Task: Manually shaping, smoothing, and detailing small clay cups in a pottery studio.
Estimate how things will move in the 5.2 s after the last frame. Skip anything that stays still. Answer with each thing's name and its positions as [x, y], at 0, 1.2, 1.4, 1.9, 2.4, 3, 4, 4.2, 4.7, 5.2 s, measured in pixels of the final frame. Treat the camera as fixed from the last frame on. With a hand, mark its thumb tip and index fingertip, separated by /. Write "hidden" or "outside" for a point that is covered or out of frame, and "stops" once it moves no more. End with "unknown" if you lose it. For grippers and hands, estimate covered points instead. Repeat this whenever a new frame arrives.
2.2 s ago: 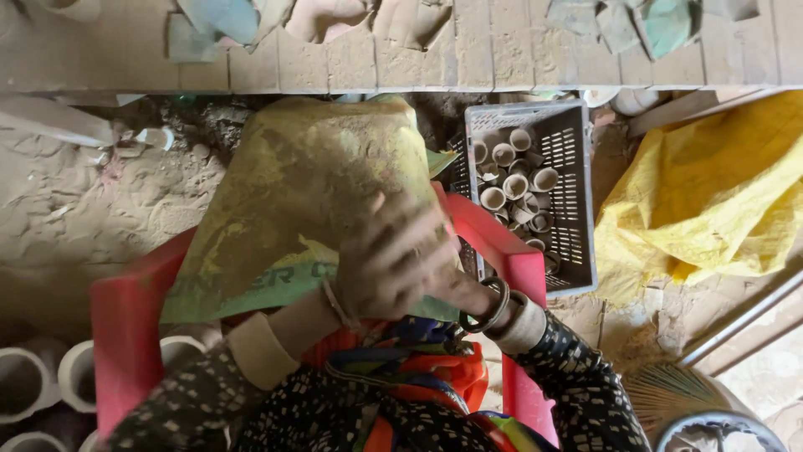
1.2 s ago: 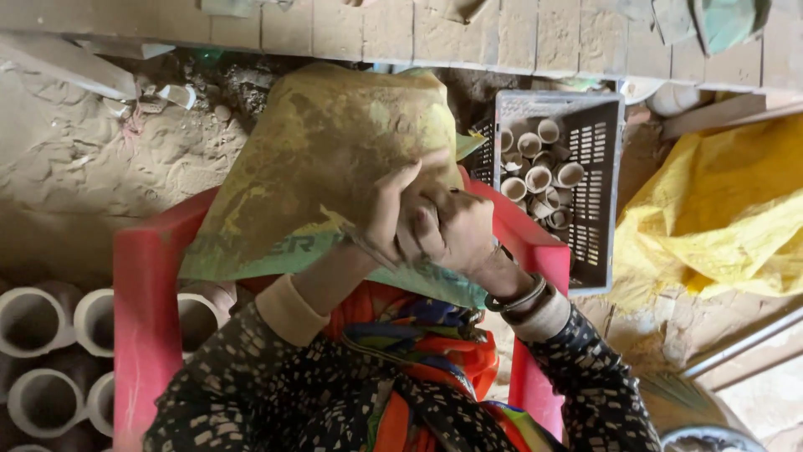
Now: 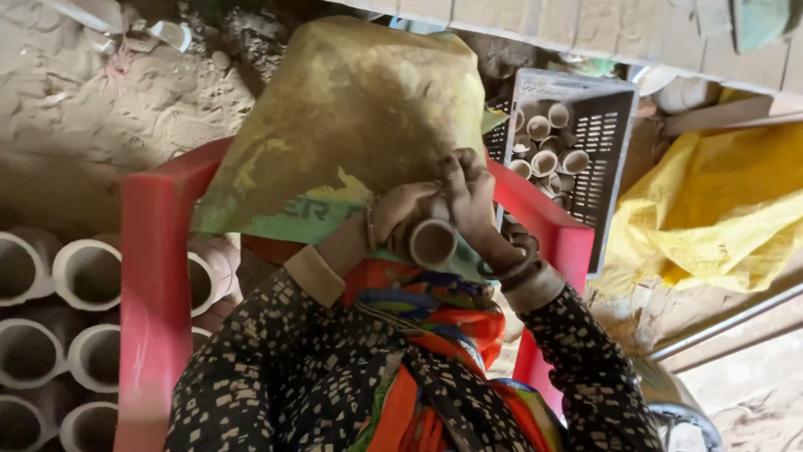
small clay cup: [433, 236] [488, 175] [494, 189] [466, 180] hidden hidden [420, 176] [471, 117] [509, 62] [494, 102]
worn beige sandpaper piece: hidden [399, 169] hidden hidden hidden hidden hidden [383, 143] [374, 106] [508, 15]
left hand: [434, 177]/[449, 187] [379, 115]/[410, 100] [477, 199]/[497, 148] [459, 177]/[476, 142] [463, 179]/[478, 138] [483, 166]/[491, 133] [418, 135]/[450, 150] [366, 110]/[390, 103] [355, 80]/[381, 71] [486, 63]/[507, 40]
right hand: [448, 157]/[443, 163] [526, 157]/[464, 146] [477, 204]/[481, 157] [468, 173]/[454, 175] [444, 194]/[449, 202] [440, 200]/[435, 186] [408, 187]/[409, 174] [499, 102]/[464, 96] [536, 24]/[481, 44] [521, 71]/[484, 71]

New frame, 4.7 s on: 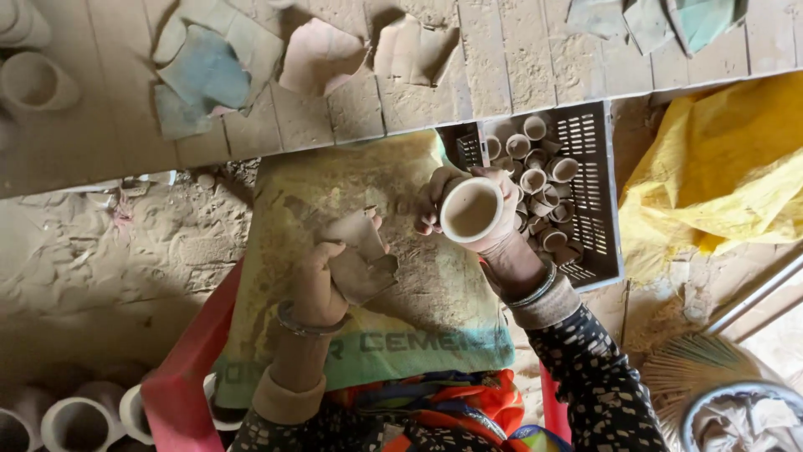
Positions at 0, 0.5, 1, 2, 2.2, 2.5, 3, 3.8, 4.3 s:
small clay cup: [472, 210] [469, 214] [467, 213] [453, 207] [476, 203] [457, 207] [446, 233] [470, 228] [457, 234]
worn beige sandpaper piece: [360, 255] [458, 189] [455, 233] [464, 222] [466, 219] [448, 217] [420, 215] [424, 218] [446, 230]
left hand: [336, 242]/[357, 219] [451, 233]/[463, 215] [461, 256]/[467, 246] [453, 226]/[461, 227] [464, 247]/[483, 216] [459, 235]/[466, 226] [431, 250]/[443, 242] [429, 245]/[428, 234] [458, 247]/[459, 246]
right hand: [487, 170]/[441, 199] [486, 180]/[451, 189] [460, 204]/[460, 187] [470, 178]/[439, 183] [501, 190]/[470, 179] [477, 183]/[451, 184] [455, 207]/[437, 200] [482, 185]/[450, 204] [441, 220]/[448, 205]

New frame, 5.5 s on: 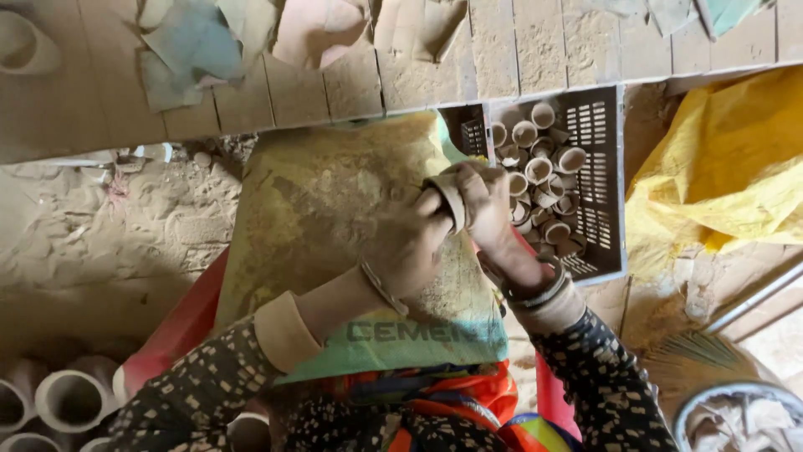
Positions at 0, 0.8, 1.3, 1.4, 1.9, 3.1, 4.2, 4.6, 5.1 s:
small clay cup: [452, 201] [470, 205] [459, 205] [460, 205] [454, 209] [457, 195] [456, 194] [457, 188] [442, 197]
worn beige sandpaper piece: hidden [430, 188] [456, 222] hidden hidden [421, 179] [427, 183] [424, 176] [421, 166]
left hand: [443, 220]/[448, 217] [446, 216]/[450, 205] [456, 230]/[470, 218] [453, 229]/[469, 218] [451, 238]/[458, 234] [441, 227]/[452, 211] [450, 220]/[456, 211] [452, 216]/[471, 201] [428, 217]/[441, 202]
right hand: [442, 183]/[445, 170] [490, 161]/[451, 177] [442, 201]/[453, 180] [448, 191]/[453, 175] [443, 202]/[459, 182] [458, 170]/[452, 162] [476, 166]/[453, 170] [486, 160]/[448, 166] [440, 192]/[444, 173]

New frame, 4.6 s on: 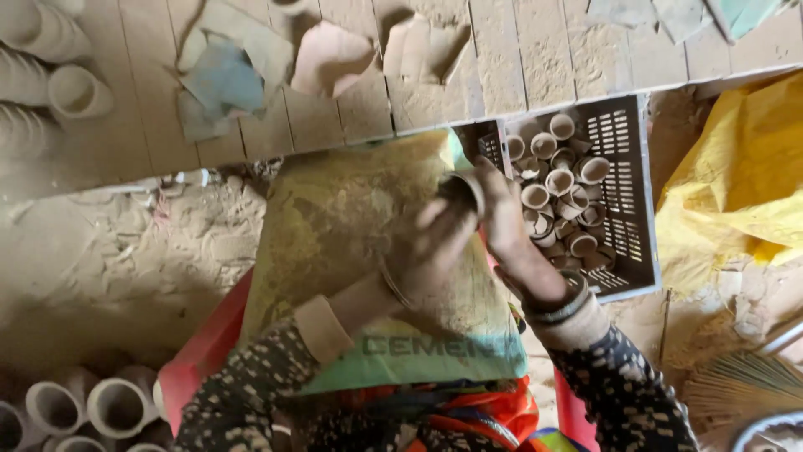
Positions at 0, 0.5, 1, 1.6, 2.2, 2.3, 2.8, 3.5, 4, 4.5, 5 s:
small clay cup: [467, 195] [455, 203] [484, 208] [461, 213] [495, 200] [503, 205] [496, 217] [467, 218] [469, 208] [515, 209] [497, 153]
worn beige sandpaper piece: [434, 184] [430, 175] [482, 232] [435, 188] [427, 213] [379, 198] [387, 221] [465, 246] [470, 231] [362, 214] [328, 195]
left hand: [458, 221]/[475, 207] [438, 223]/[449, 208] [480, 245]/[491, 224] [451, 226]/[458, 222] [415, 232]/[431, 212] [376, 222]/[385, 196] [371, 240]/[383, 226] [462, 256]/[473, 247] [464, 251]/[470, 239] [350, 232]/[358, 207] [316, 208]/[329, 190]
right hand: [493, 167]/[459, 174] [453, 199]/[456, 180] [484, 199]/[482, 179] [464, 185]/[450, 192] [518, 173]/[480, 172] [528, 174]/[476, 180] [521, 176]/[463, 199] [468, 197]/[454, 190] [460, 191]/[464, 180] [544, 160]/[486, 184] [468, 201]/[469, 166]

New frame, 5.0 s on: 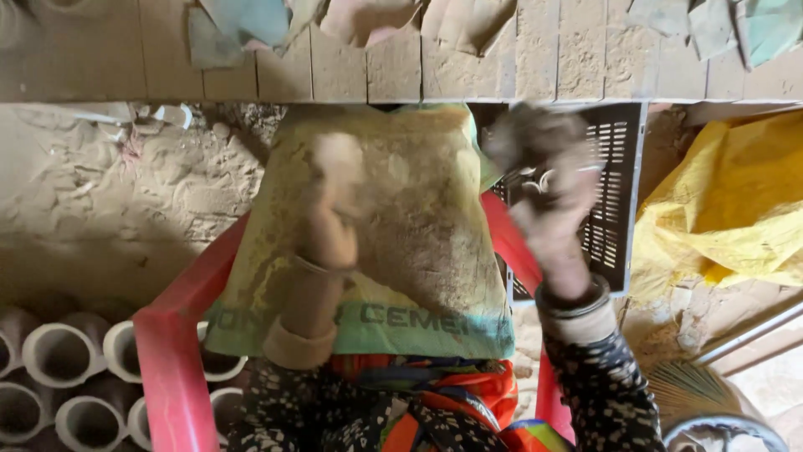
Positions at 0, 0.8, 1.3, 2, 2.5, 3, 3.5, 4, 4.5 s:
small clay cup: [533, 141] [513, 207] [474, 195] [480, 217] [483, 205] [498, 207] [505, 219] [477, 220] [498, 215]
worn beige sandpaper piece: [339, 163] [343, 193] [363, 207] [414, 196] [450, 189] [480, 233] [484, 218] [481, 242] [500, 240]
left hand: [325, 175]/[340, 159] [316, 196]/[333, 185] [355, 218]/[356, 211] [467, 246]/[475, 216] [468, 232]/[479, 219] [470, 249]/[487, 225] [477, 251]/[482, 231] [474, 244]/[488, 232] [484, 254]/[508, 235]
right hand: [492, 188]/[504, 151] [534, 148]/[481, 173] [520, 161]/[458, 164] [472, 198]/[462, 184] [477, 201]/[475, 184] [502, 193]/[483, 182] [525, 178]/[477, 189] [485, 193]/[469, 186] [483, 208]/[495, 193]

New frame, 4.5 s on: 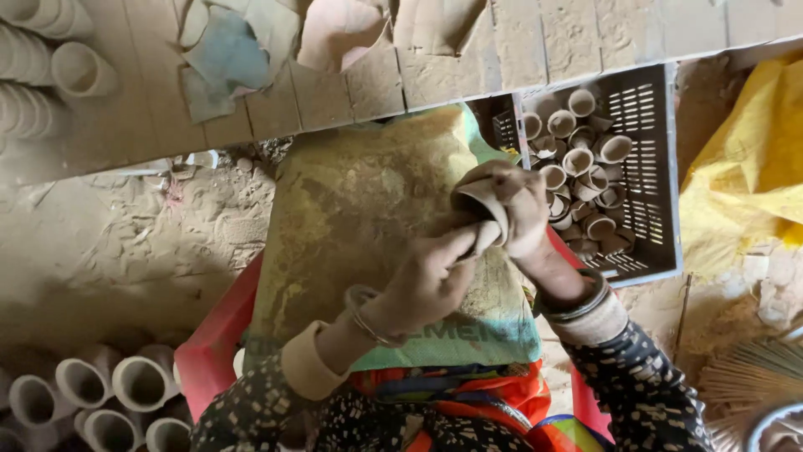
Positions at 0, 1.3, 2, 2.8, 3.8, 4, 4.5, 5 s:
small clay cup: [482, 210] [466, 206] [482, 203] [487, 208] [476, 187] [474, 224] [485, 207] [468, 226]
worn beige sandpaper piece: [483, 236] [465, 238] [357, 198] [399, 229] [438, 210] hidden hidden hidden
left hand: [469, 252]/[489, 230] [453, 240]/[466, 229] [366, 219]/[373, 196] [386, 247]/[395, 218] [469, 228]/[475, 196] [438, 232]/[449, 214] [480, 239]/[486, 202] [448, 255]/[456, 237]
right hand: [465, 206]/[475, 188] [464, 189]/[449, 182] [505, 175]/[461, 179] [514, 170]/[462, 200] [476, 181]/[460, 173] [475, 195]/[455, 193] [503, 185]/[478, 178] [468, 193]/[461, 195]

